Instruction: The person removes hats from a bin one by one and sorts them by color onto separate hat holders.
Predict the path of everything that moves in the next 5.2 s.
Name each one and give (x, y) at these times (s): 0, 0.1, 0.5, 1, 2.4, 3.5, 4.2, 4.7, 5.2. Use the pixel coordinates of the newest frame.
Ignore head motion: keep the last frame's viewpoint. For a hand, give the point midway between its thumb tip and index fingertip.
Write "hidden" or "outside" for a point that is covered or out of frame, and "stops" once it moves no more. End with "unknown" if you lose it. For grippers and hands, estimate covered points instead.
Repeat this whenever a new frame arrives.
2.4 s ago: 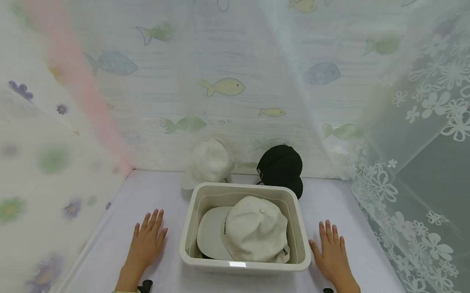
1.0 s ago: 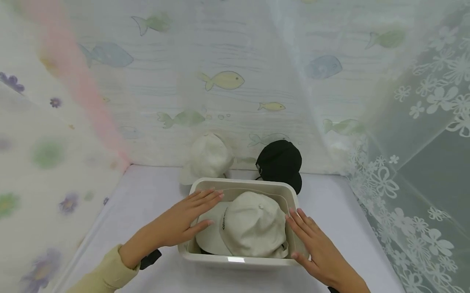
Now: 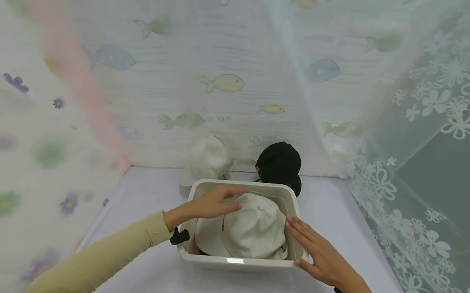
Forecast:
off-white baseball cap: (246, 227) (246, 227) (246, 227) (248, 233) (248, 230) (240, 214) (227, 171) (209, 145) (201, 143)
left hand: (244, 197) (247, 200) (256, 210) (259, 214) (254, 206) (227, 194) (214, 150) (202, 123) (196, 118)

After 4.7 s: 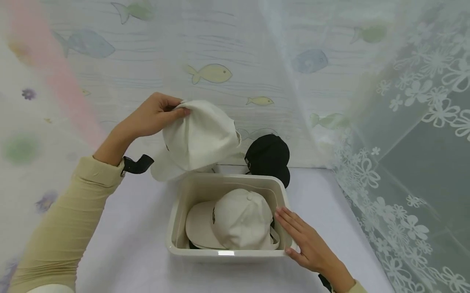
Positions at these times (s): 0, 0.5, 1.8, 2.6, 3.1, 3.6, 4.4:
off-white baseball cap: (197, 138) (189, 136) (199, 150) (198, 152) stops
left hand: (189, 115) (183, 111) (197, 128) (192, 133) (166, 143) (154, 155) (157, 171)
right hand: (279, 231) (277, 234) (278, 234) (278, 234) (265, 209) (232, 153) (219, 142)

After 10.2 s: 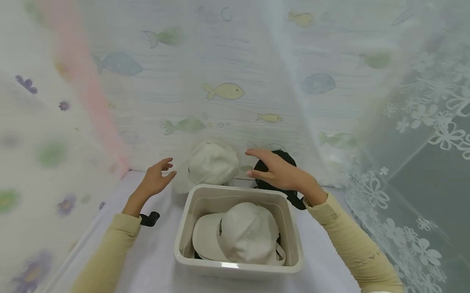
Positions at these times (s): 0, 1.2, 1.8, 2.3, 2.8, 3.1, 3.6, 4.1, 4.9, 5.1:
left hand: (172, 165) (236, 198) (250, 206) (258, 216) (256, 220) (255, 221) (256, 224) (257, 224) (250, 215) (249, 212)
right hand: (244, 162) (280, 244) (280, 244) (280, 244) stops

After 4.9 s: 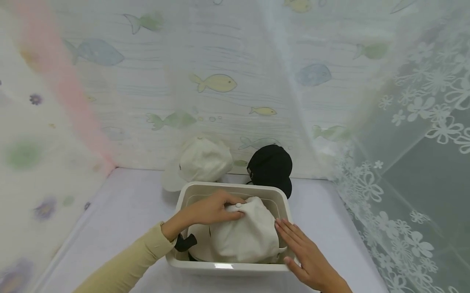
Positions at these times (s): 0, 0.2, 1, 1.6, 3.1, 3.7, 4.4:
cream baseball cap with dark logo: (238, 231) (236, 228) (228, 211) (220, 185) (202, 154) (202, 157) (201, 159)
left hand: (246, 214) (244, 212) (231, 189) (221, 161) (202, 130) (204, 138) (202, 139)

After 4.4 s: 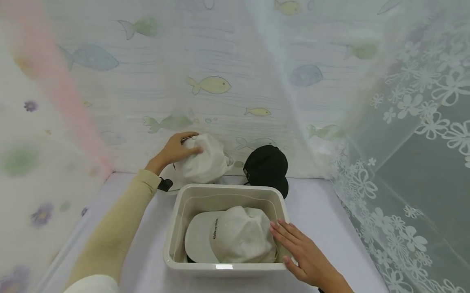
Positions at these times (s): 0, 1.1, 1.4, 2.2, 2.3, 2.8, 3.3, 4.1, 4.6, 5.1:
left hand: (199, 141) (150, 176) (151, 178) (158, 177) (157, 178) (156, 178) (157, 181) stops
right hand: (273, 242) (243, 177) (228, 152) (216, 151) (216, 151) (216, 157) (219, 158) (221, 163) stops

